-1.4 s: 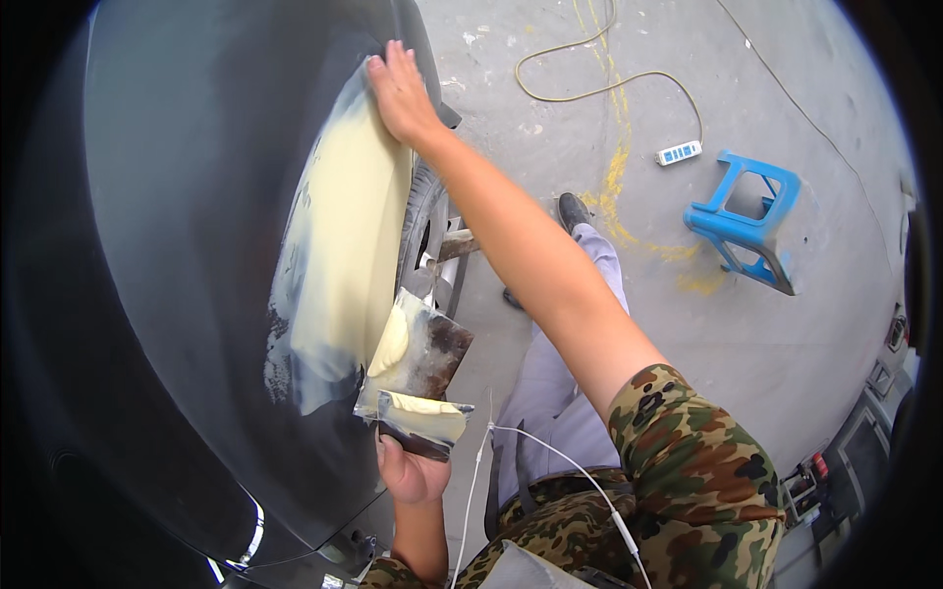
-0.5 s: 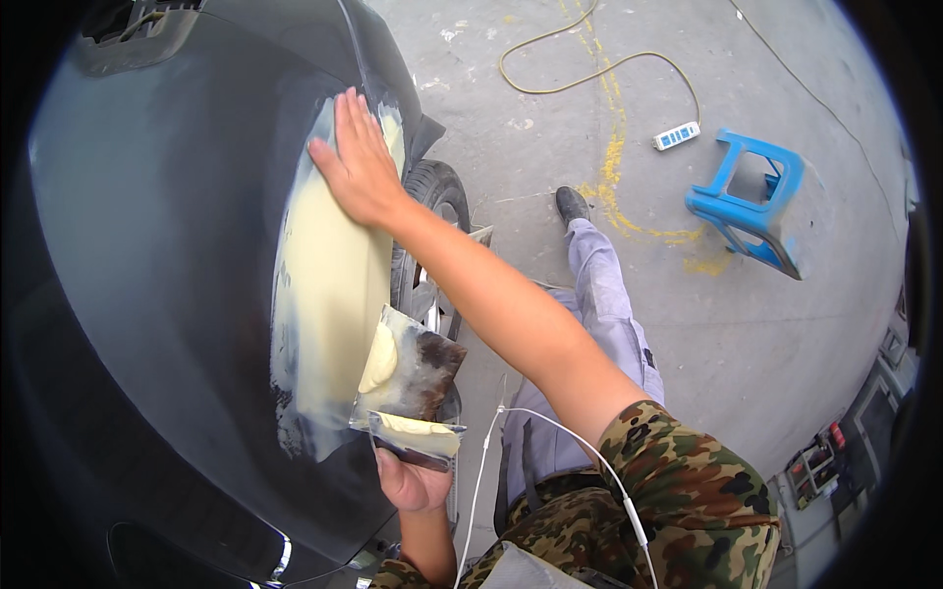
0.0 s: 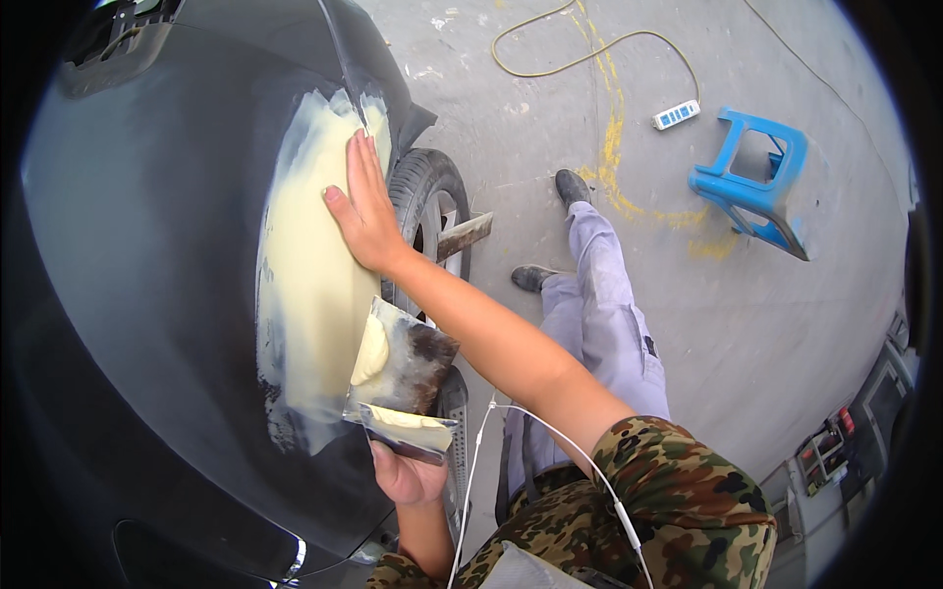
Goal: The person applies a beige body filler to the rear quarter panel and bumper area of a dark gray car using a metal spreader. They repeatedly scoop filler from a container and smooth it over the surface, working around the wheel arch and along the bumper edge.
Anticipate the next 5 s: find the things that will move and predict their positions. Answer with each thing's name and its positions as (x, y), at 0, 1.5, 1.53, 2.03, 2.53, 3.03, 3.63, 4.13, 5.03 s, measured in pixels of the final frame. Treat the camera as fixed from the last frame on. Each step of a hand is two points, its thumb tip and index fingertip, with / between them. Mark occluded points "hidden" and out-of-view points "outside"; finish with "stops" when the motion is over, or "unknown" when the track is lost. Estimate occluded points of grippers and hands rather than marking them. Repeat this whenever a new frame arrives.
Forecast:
large metal filler spreader: (402, 358) (403, 376) (403, 375) (395, 369) (402, 372) (434, 387) (444, 393) (442, 401) hidden
small metal putty knife loaded with filler: (407, 433) (406, 444) (407, 443) (399, 440) (406, 442) (439, 450) (447, 456) (446, 461) hidden
left hand: (366, 449)/(379, 403) (372, 458)/(383, 418) (371, 457)/(383, 417) (360, 457)/(369, 413) (369, 455)/(380, 416) (398, 467)/(408, 417) (406, 472)/(419, 426) (406, 473)/(418, 428) unknown
right hand: (327, 193)/(357, 139) (347, 269)/(375, 215) (346, 277)/(376, 222) (332, 198)/(370, 154) (333, 256)/(367, 195) (344, 361)/(368, 286) (343, 303)/(375, 239) (346, 332)/(372, 266) unknown

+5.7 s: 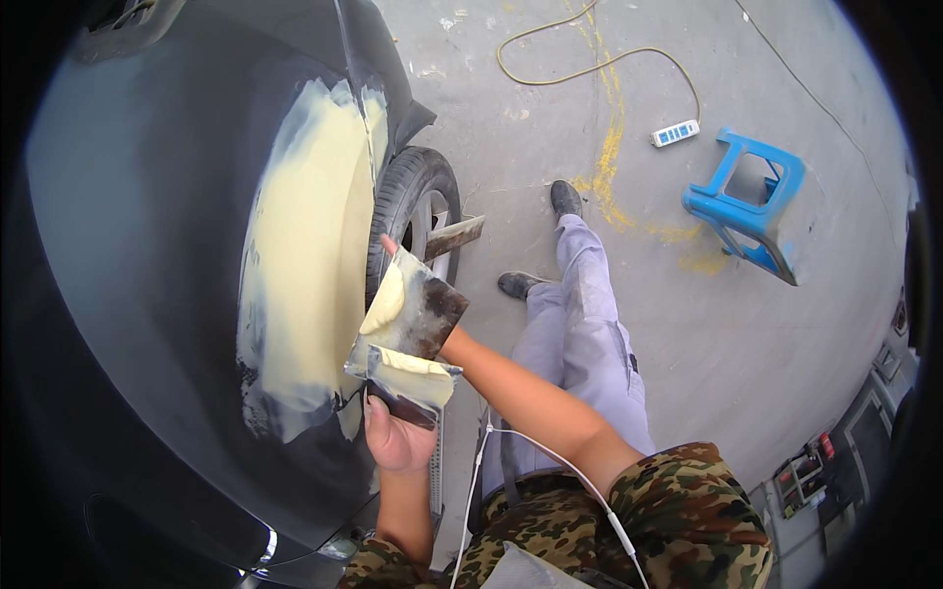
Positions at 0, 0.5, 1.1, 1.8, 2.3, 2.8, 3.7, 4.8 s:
large metal filler spreader: (413, 309) (438, 245) (401, 193) (359, 241) (388, 188) (360, 228) (371, 234) (376, 186)
small metal putty knife loaded with filler: (410, 383) (430, 320) (407, 355) (382, 393) (381, 397) (385, 394) (372, 393) (368, 406)
left hand: (366, 404)/(383, 355) (386, 339)/(400, 295) unknown
right hand: (379, 272)/(384, 234) (464, 253)/(443, 246) (411, 177)/(400, 168) (349, 260)/(357, 223) (400, 177)/(399, 157) (376, 234)/(371, 209) (374, 238)/(378, 210) (372, 180)/(379, 156)

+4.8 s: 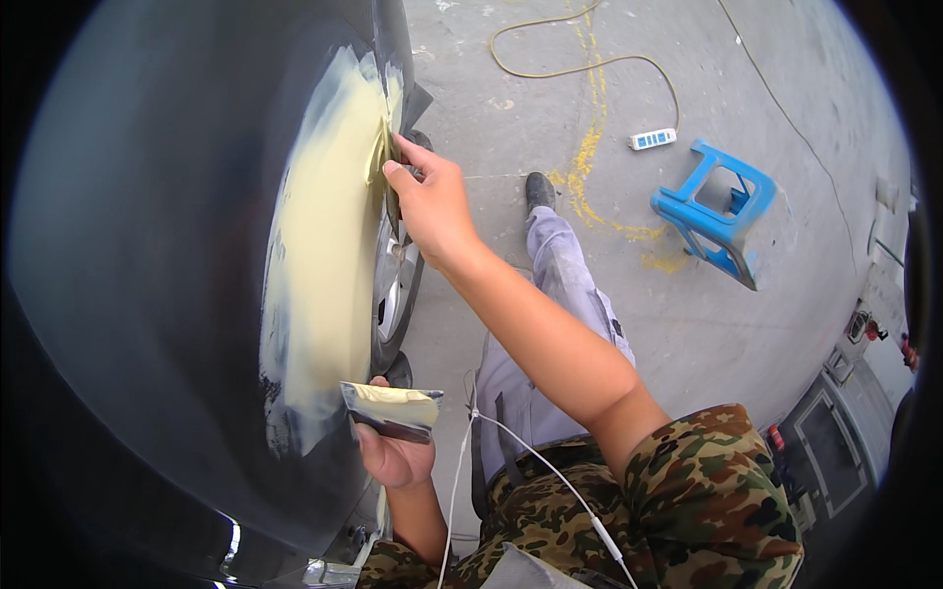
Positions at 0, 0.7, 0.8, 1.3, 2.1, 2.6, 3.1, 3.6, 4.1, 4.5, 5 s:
large metal filler spreader: (390, 174) (373, 319) (392, 320) (411, 176) (390, 250) (370, 362) (436, 284) (410, 172) (387, 219) (434, 224) (404, 169)
small metal putty knife loaded with filler: (392, 412) (397, 446) (402, 445) (398, 444) (404, 479) (404, 497) (400, 491) (402, 478) (399, 483) (391, 503) (391, 505)
left hand: (357, 435)/(358, 383) (365, 463)/(364, 424) (369, 463)/(366, 425) (362, 471)/(357, 420) (376, 500)/(370, 464) (381, 512)/(379, 485) (374, 511)/(371, 475) (368, 506)/(363, 457) (365, 510)/(358, 464) (363, 526)/(358, 486) (365, 527)/(365, 500)
right hand: (389, 167)/(393, 140) (377, 344)/(372, 303) (403, 330)/(397, 293) (427, 146)/(416, 127) (396, 256)/(393, 219) (390, 383)/(377, 363) (453, 276)/(440, 253) (412, 137)/(397, 135) (382, 209)/(379, 184) (454, 204)/(441, 182) (412, 149)/(407, 128)

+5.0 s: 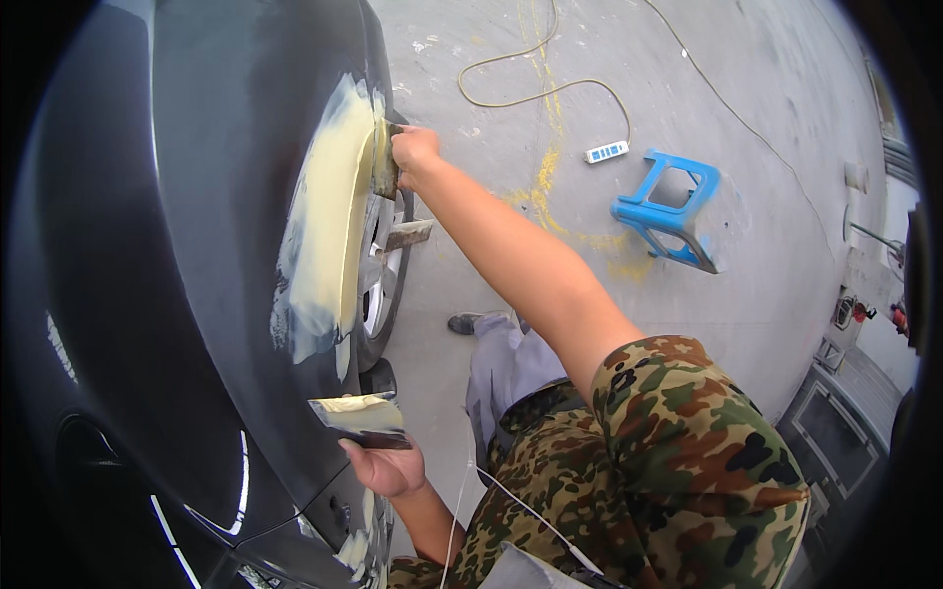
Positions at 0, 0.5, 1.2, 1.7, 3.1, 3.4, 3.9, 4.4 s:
large metal filler spreader: (385, 159) (379, 163) (372, 176) (382, 157) (352, 284) (352, 332) (383, 171) (376, 164)
small metal putty knife loaded with filler: (362, 420) (352, 395) (349, 392) (351, 404) (366, 471) (371, 478) (359, 442) (358, 417)
left hand: (337, 446)/(338, 410) (325, 421)/(330, 379) (319, 419)/(324, 377) (322, 430)/(325, 389) (345, 489)/(341, 458) (352, 498)/(347, 467) (337, 464)/(339, 432) (331, 448)/(326, 401)
right hand: (390, 142)/(387, 129) (386, 142)/(374, 134) (380, 153)/(374, 143) (387, 132)/(377, 125) (365, 303)/(354, 282) (377, 355)/(365, 336) (391, 150)/(379, 145) (373, 146)/(367, 138)

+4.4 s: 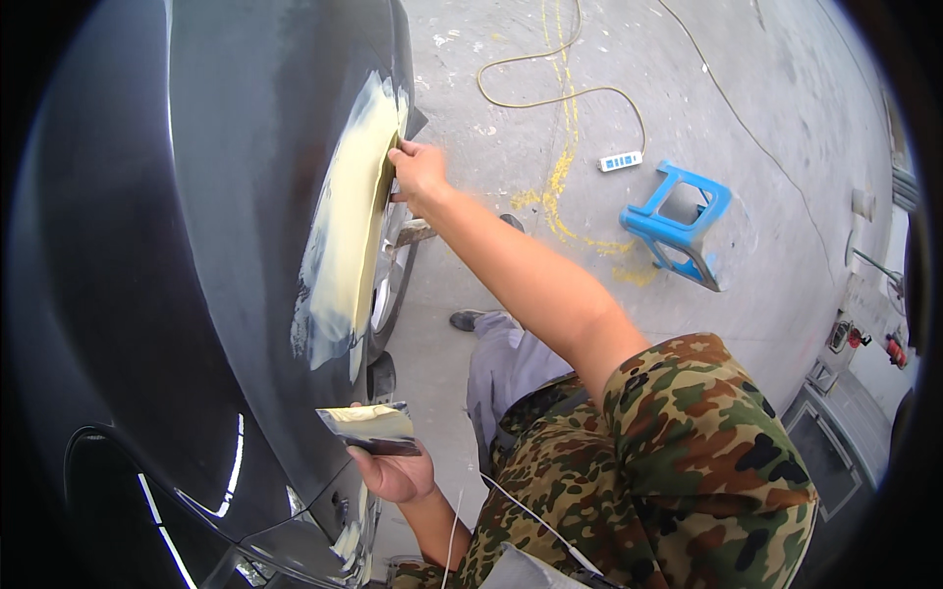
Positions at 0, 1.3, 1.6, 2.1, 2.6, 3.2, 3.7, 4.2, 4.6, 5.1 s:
large metal filler spreader: (392, 169) (401, 175) (397, 193) (382, 258) (363, 309) (433, 321) (442, 178) (421, 131) (403, 144) (423, 134)
small metal putty knife loaded with filler: (370, 428) (380, 449) (376, 459) (370, 477) (371, 480) (374, 513) (375, 453) (355, 419) stops
left hand: (343, 458)/(339, 412) (357, 480)/(351, 438) (354, 486)/(348, 446) (349, 498)/(344, 464) (352, 499)/(347, 469) (356, 529)/(358, 508) (349, 482)/(345, 443) (332, 456)/(328, 406) stops
right hand: (390, 152)/(384, 142) (407, 148)/(395, 143) (402, 176)/(388, 165) (386, 254)/(380, 227) (374, 329)/(370, 305) (454, 312)/(441, 298) (451, 160)/(437, 159) (425, 114)/(416, 111) (392, 141)/(397, 127) (429, 116)/(421, 116)

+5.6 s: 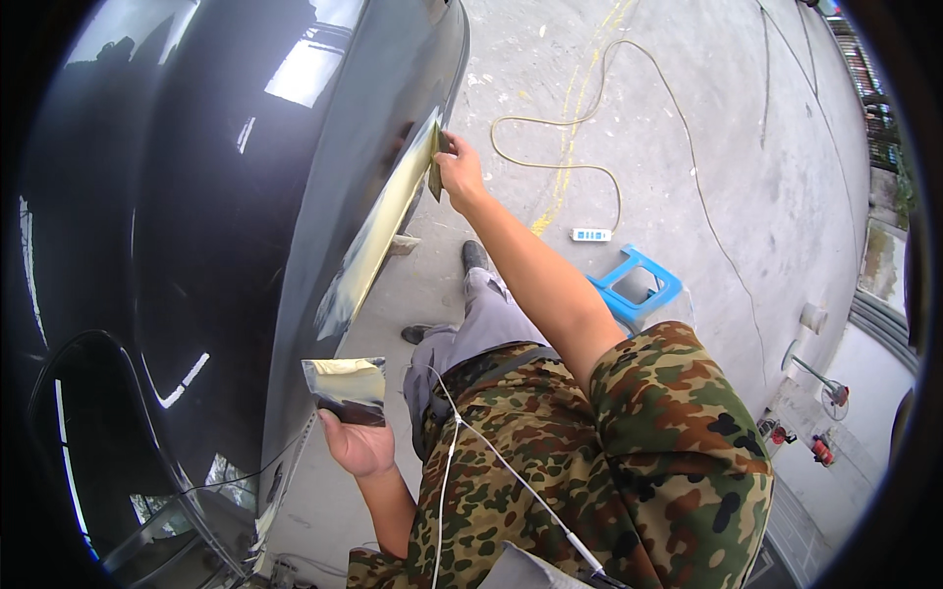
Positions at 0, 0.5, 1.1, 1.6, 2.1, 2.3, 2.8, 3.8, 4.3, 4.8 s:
large metal filler spreader: (438, 159) (414, 216) (353, 325) (452, 198) (443, 145) (437, 141) (457, 158) (434, 152) (404, 200) (352, 274)
small metal putty knife loaded with filler: (346, 390) (324, 428) (311, 459) (336, 422) (362, 394) (363, 389) (358, 370) (341, 394) (314, 433) (300, 454)
left hand: (318, 417)/(324, 374) (295, 448)/(301, 412) (285, 472)/(289, 443) (309, 443)/(314, 408) (331, 417)/(340, 375) (331, 414)/(340, 371) (326, 395)/(335, 350) (308, 414)/(318, 374) (283, 445)/(292, 412) (274, 464)/(282, 435)
right hand: (437, 159)/(437, 136) (411, 214)/(414, 184) (359, 341)/(355, 316) (457, 191)/(447, 174) (447, 128)/(437, 125) (438, 124)/(435, 120) (462, 145)/(453, 130) (433, 148)/(430, 120) (400, 204)/(402, 170) (356, 293)/(353, 264)

